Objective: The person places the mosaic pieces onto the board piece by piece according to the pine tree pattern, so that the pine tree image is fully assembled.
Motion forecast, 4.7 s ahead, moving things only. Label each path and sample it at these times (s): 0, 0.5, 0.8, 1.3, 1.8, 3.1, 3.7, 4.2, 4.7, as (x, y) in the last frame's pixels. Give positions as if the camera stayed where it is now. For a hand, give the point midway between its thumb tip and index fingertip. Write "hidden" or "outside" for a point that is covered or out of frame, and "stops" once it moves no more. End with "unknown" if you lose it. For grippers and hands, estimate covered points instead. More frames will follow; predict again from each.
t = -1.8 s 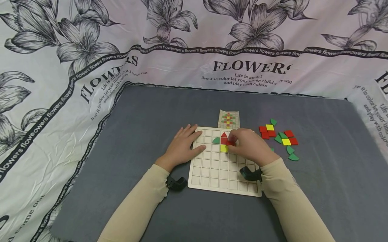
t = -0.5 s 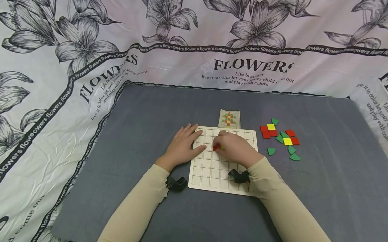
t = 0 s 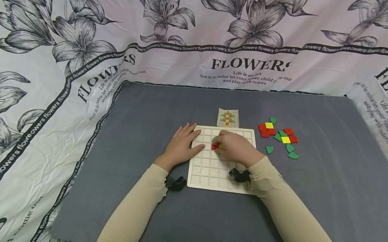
red square tile: (264, 134) (264, 134) (264, 134) (264, 134) (265, 133) (263, 134) (251, 136) (238, 142) (233, 147)
right hand: (218, 149) (226, 144) (238, 135) (255, 131) (263, 132) (264, 136) (251, 138) (239, 145) (233, 149)

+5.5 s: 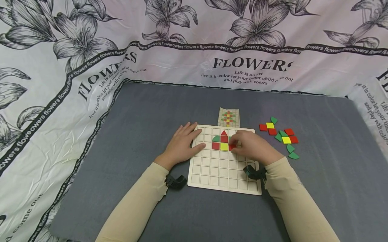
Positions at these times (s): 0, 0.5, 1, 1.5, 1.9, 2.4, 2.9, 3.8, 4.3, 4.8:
green quarter-circle tile: (270, 149) (270, 149) (270, 149) (270, 149) (269, 149) (265, 147) (259, 142) (243, 147) stops
right hand: (234, 149) (233, 149) (251, 136) (268, 140) (272, 147) (267, 147) (260, 141) (244, 145) (241, 147) (240, 148)

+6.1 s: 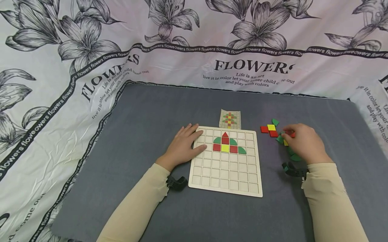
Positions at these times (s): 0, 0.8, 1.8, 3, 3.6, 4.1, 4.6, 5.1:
green quarter-circle tile: (284, 136) (282, 136) (262, 134) (216, 144) (207, 149) stops
right hand: (283, 134) (282, 137) (263, 137) (217, 146) (210, 150) stops

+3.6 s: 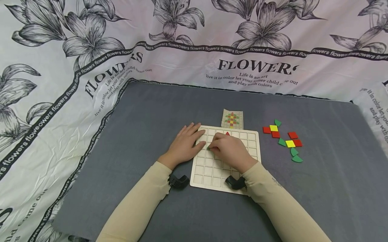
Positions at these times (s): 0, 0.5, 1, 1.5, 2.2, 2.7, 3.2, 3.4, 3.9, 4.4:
right hand: (212, 149) (212, 150) (212, 149) (214, 148) (217, 149) (229, 148) (250, 143) (260, 137) (267, 131) (267, 134)

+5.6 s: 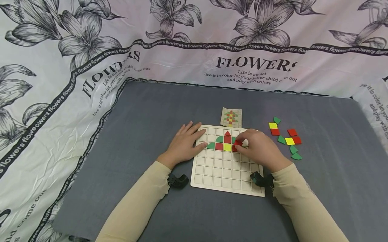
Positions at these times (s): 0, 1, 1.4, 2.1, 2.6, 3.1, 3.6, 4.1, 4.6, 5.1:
red square tile: (238, 143) (227, 155) stops
green quarter-circle tile: (281, 140) (281, 140) (281, 140) (281, 140) (281, 140) (281, 140) (281, 140) (275, 141) (260, 143) (244, 150)
right hand: (239, 146) (228, 158) (228, 158) (240, 148) (263, 141) (280, 140) (280, 140) (272, 142) (260, 144) (244, 152)

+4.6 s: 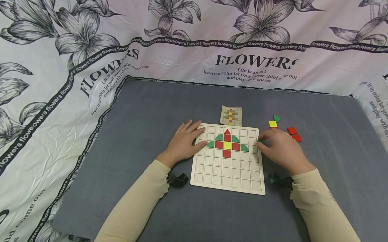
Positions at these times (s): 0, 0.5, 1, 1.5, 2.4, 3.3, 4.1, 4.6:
green quarter-circle tile: (260, 141) (244, 148) (237, 153) stops
right hand: (260, 143) (244, 150) (237, 156) (235, 158) (243, 153) (273, 149) (292, 148) (288, 148)

